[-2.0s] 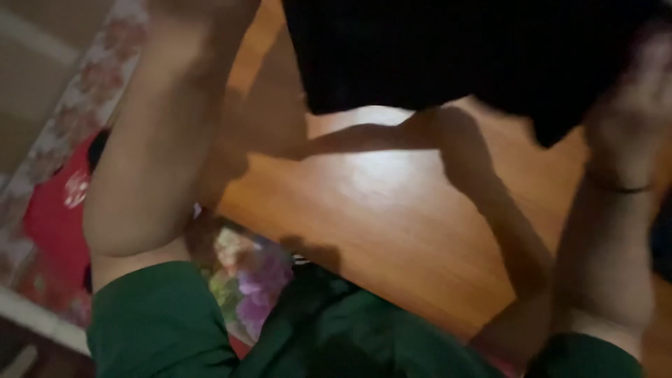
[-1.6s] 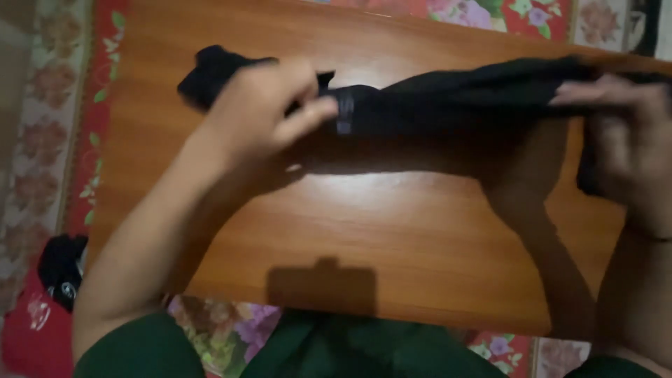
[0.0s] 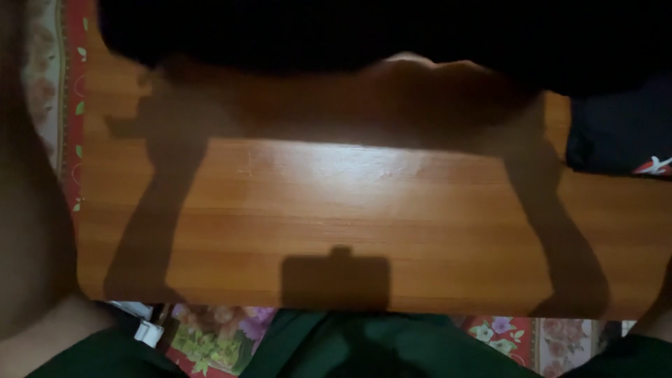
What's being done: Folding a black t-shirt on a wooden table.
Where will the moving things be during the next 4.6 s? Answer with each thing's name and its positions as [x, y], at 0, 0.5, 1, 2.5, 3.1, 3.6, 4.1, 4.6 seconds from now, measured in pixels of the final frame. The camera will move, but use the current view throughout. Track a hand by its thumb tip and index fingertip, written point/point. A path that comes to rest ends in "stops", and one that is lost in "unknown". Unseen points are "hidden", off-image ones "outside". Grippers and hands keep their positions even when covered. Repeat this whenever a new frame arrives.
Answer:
black t-shirt with iridescent wings print: hidden [402, 106] [369, 146] [372, 158] [358, 150] stops

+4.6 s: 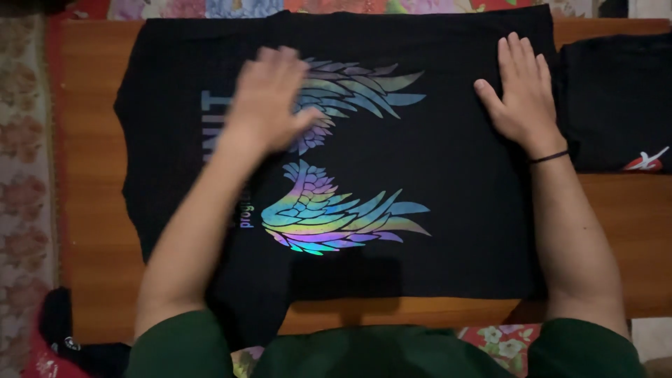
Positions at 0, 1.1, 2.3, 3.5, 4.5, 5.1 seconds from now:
left hand: [318, 114]/[301, 63] [289, 58]/[282, 20] [348, 101]/[342, 59] [283, 62]/[261, 21] [283, 67]/[260, 25] [277, 136]/[265, 98]
right hand: [482, 81]/[506, 40] [374, 120]/[371, 73] [378, 92]/[385, 42] [382, 67]/[390, 20] [455, 88]/[477, 44] [456, 133]/[471, 92]

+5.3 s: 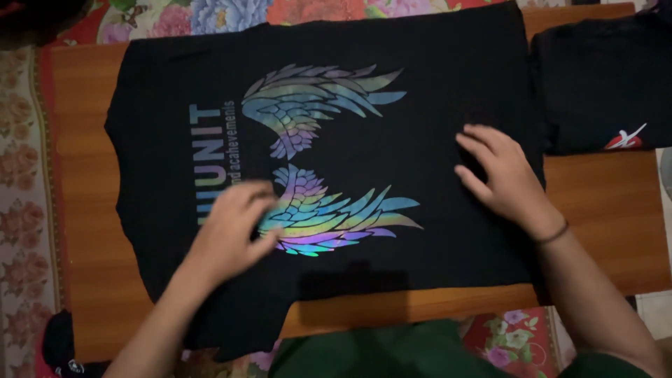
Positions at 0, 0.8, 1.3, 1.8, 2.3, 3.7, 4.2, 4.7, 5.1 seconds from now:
black t-shirt with iridescent wings print: [326, 161] [324, 162] [324, 190] stops
left hand: [282, 229]/[277, 199] [284, 307]/[283, 298] [272, 255]/[281, 238] [303, 115]/[297, 71] [269, 84]/[249, 44] [373, 144]/[380, 98] [276, 83]/[256, 41] [315, 80]/[296, 35] [251, 72]/[218, 30]
right hand: [459, 171]/[459, 137] [444, 280]/[451, 277] [447, 276]/[445, 264] [354, 115]/[344, 74] [446, 55]/[461, 12] [431, 88]/[435, 42] [436, 80]/[443, 36] [454, 62]/[478, 19] [464, 54]/[488, 11]

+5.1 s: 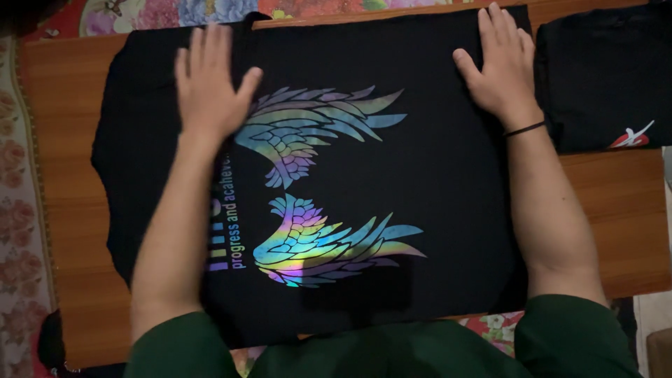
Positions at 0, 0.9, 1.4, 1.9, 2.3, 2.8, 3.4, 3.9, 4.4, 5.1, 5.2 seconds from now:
black t-shirt with iridescent wings print: [322, 187] [321, 187] [327, 189] [326, 191] [325, 219] [326, 217] [327, 217] [329, 217] [324, 153] [325, 141] [327, 142]
left hand: [253, 69]/[221, 28] [153, 10]/outside unknown
right hand: [462, 52]/[485, 9] [500, 21]/[496, 12] [515, 14]/[516, 7] [562, 56]/[562, 48] [540, 146]/[539, 135] [534, 154]/[531, 138] [514, 126]/[512, 105] [516, 102]/[514, 92] [534, 26]/[536, 31] [501, 92]/[495, 78] [505, 88]/[499, 76]

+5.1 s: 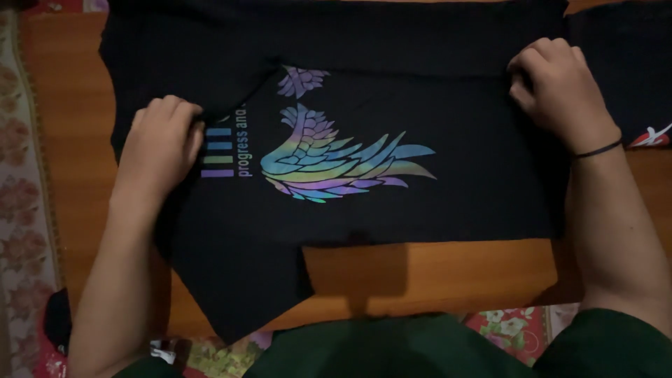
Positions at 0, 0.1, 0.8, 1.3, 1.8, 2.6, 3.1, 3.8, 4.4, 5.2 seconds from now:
left hand: [196, 125]/[196, 111] [196, 131]/[196, 116] [124, 15]/[129, 38] outside/[104, 15] [100, 13]/[94, 15] [272, 130]/[240, 82] [266, 151]/[265, 121] [342, 69]/[339, 20] [219, 57]/[189, 15] [369, 85]/[357, 32]
right hand: [522, 79]/[517, 63] [526, 74]/[521, 61] [552, 69]/[543, 58] [538, 95]/[537, 83] [546, 11]/[550, 4] [468, 85]/[475, 37] [487, 87]/[511, 42] [377, 70]/[381, 18] [491, 56]/[522, 10] [390, 104]/[390, 51]

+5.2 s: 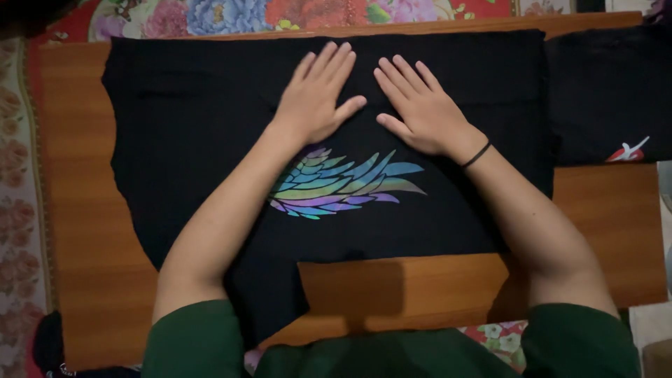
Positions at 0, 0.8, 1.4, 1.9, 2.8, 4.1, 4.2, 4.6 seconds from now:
left hand: [361, 100]/[349, 52] [269, 85]/[243, 41] [216, 87]/[186, 46] [212, 83]/[177, 48] [147, 60]/[115, 30] [375, 119]/[381, 74] [365, 92]/[367, 52] [292, 66]/[283, 24]
right hand: [381, 117]/[379, 69] [466, 64]/[486, 24] [430, 66]/[453, 31] [461, 64]/[499, 29] [429, 59]/[457, 12] [435, 98]/[435, 56] stops

